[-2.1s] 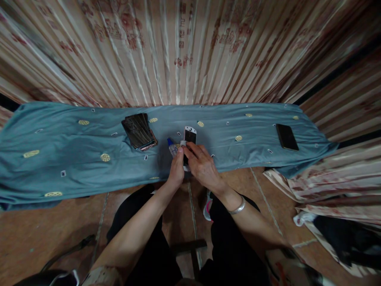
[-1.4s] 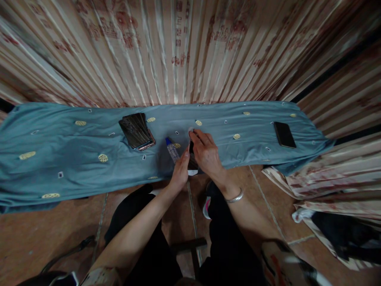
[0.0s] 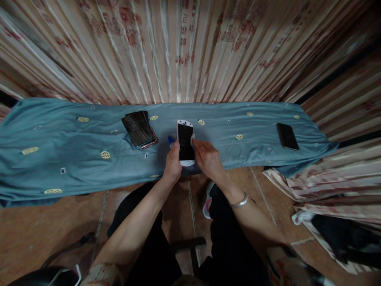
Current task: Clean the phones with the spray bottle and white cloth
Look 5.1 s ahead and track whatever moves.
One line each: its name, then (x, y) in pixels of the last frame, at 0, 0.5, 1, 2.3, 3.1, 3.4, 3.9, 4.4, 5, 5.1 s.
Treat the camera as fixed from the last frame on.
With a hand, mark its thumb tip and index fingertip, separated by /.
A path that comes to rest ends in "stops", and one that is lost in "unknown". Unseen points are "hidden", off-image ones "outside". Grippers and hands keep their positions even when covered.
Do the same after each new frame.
white smartphone: hidden (178, 139) hidden (191, 135) (204, 123) stops
white cloth: (193, 139) (188, 150) (179, 154) (197, 162) (208, 142) (209, 136) (211, 137) (197, 143) (173, 154) (169, 157)
right hand: (197, 148)/(189, 140) (190, 160)/(184, 151) (183, 163)/(176, 158) (197, 150)/(197, 152) (205, 132)/(209, 135) (210, 126)/(209, 128) (214, 130)/(214, 135) unknown

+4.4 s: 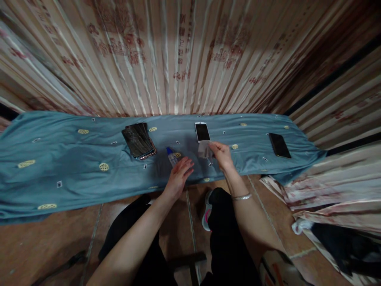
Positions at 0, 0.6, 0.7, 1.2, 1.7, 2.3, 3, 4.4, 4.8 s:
white cloth: (195, 153) (172, 165) (168, 168) (158, 168) (158, 165) (165, 166) (164, 166) (188, 152) (181, 153)
clear spray bottle with blue cap: (173, 157) (173, 157) (173, 157) (172, 157) (182, 165) (177, 166) (182, 160) (187, 166) (187, 166)
left hand: (189, 162)/(188, 158) (168, 163)/(170, 164) (164, 164)/(166, 166) (155, 163)/(156, 163) (154, 161)/(154, 160) (166, 163)/(166, 161) (164, 164)/(164, 162) (137, 151)/(127, 145) (154, 153)/(126, 140)

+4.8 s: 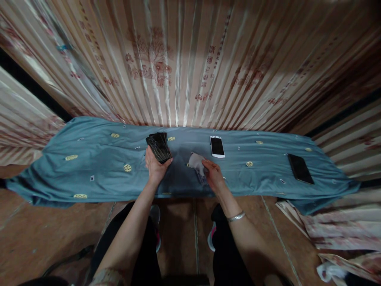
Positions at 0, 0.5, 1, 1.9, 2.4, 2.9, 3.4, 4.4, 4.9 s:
white cloth: (196, 164) (197, 163) (198, 163) (196, 166) (196, 167) (203, 161) (206, 160) (207, 167) (203, 168)
smartphone with blue-purple back: (157, 149) (157, 149) (165, 153) (182, 162) (186, 163) (190, 167) (193, 171) (196, 172) (198, 166)
right hand: (200, 160)/(202, 161) (201, 160)/(203, 163) (202, 160)/(205, 165) (197, 160)/(196, 160) (194, 162)/(196, 156) (201, 157)/(203, 153) (204, 156)/(204, 152) (207, 157)/(201, 155) (202, 157)/(198, 158)

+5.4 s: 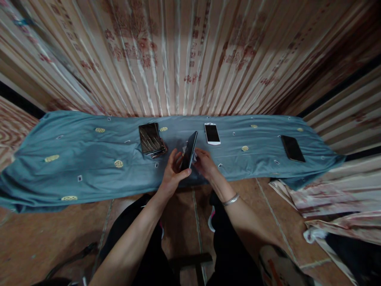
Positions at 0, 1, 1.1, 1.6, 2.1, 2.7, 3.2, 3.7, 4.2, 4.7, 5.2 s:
white cloth: (195, 158) hidden hidden (180, 173) (182, 172) (175, 181) (181, 173) (190, 172) (200, 159) (214, 153) (211, 155)
smartphone with blue-purple back: (189, 153) (184, 153) (183, 154) (174, 154) (175, 154) (171, 152) (174, 151) (178, 153) (188, 161) (199, 169) (198, 168)
left hand: (192, 169)/(177, 148) (190, 170)/(178, 148) (190, 171)/(177, 147) (178, 163)/(168, 146) (176, 159)/(171, 146) (177, 157)/(163, 147) (182, 158)/(165, 146) (188, 163)/(167, 145) (197, 178)/(178, 150) (201, 191)/(192, 155) (203, 188)/(191, 153)
right hand: (191, 148)/(190, 153) (185, 154)/(184, 157) (183, 156)/(183, 159) (176, 165)/(177, 167) (178, 165)/(178, 167) (176, 175)/(175, 177) (182, 168)/(178, 164) (187, 161)/(182, 162) (197, 150)/(194, 150) (208, 147)/(206, 146) (201, 149)/(201, 153)

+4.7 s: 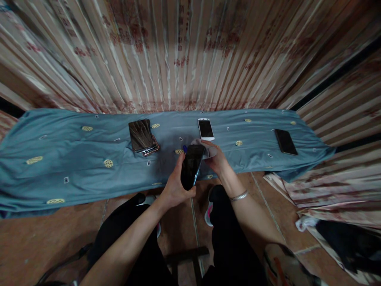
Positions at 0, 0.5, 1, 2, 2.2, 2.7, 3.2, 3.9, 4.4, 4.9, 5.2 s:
white cloth: (207, 149) (204, 151) (192, 147) (182, 148) (188, 150) (192, 158) (193, 153) (179, 151) (184, 143) (184, 149) (184, 149)
smartphone with blue-purple back: (192, 166) (190, 165) (186, 161) (180, 159) (181, 158) (181, 157) (182, 156) (177, 157) (182, 162) stops
left hand: (194, 188)/(184, 152) (195, 185)/(183, 150) (188, 174)/(178, 150) (182, 167)/(175, 149) (189, 173)/(174, 148) (192, 176)/(173, 147) (192, 173)/(173, 148) (181, 160)/(175, 150) (186, 169)/(184, 154) (183, 166)/(185, 152) (181, 166)/(184, 155)
right hand: (200, 143)/(199, 142) (193, 145)/(194, 149) (190, 147)/(187, 139) (184, 156)/(179, 147) (185, 152)/(181, 145) (186, 152)/(184, 150) (188, 153)/(185, 153) (182, 159)/(173, 147) (187, 154)/(182, 139) (186, 155)/(179, 143) (187, 155)/(179, 144)

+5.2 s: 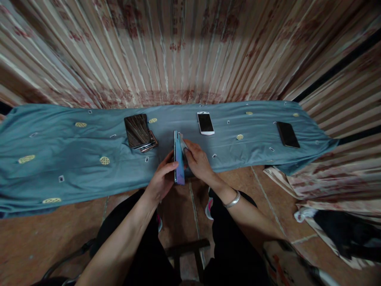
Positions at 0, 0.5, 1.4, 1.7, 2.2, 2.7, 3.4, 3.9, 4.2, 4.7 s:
white cloth: (183, 144) (183, 141) (173, 151) (171, 157) (167, 166) (168, 163) (182, 146) (188, 140) (187, 141) hidden
smartphone with blue-purple back: (179, 157) (176, 156) (168, 153) (165, 152) (163, 151) (170, 150) (181, 160) stops
left hand: (180, 162)/(183, 150) (171, 153)/(177, 152) (159, 146)/(171, 145) (154, 146)/(170, 146) (152, 144)/(169, 146) (162, 146)/(173, 150) (180, 154)/(175, 146) (184, 157)/(178, 147) (184, 158)/(178, 148) (189, 163)/(172, 142)
right hand: (186, 150)/(178, 139) (186, 149)/(179, 138) (181, 162)/(169, 152) (179, 167)/(166, 158) (176, 178)/(161, 167) (176, 174)/(162, 159) (188, 155)/(177, 141) (191, 149)/(184, 134) (190, 149)/(182, 135) (186, 148)/(183, 148)

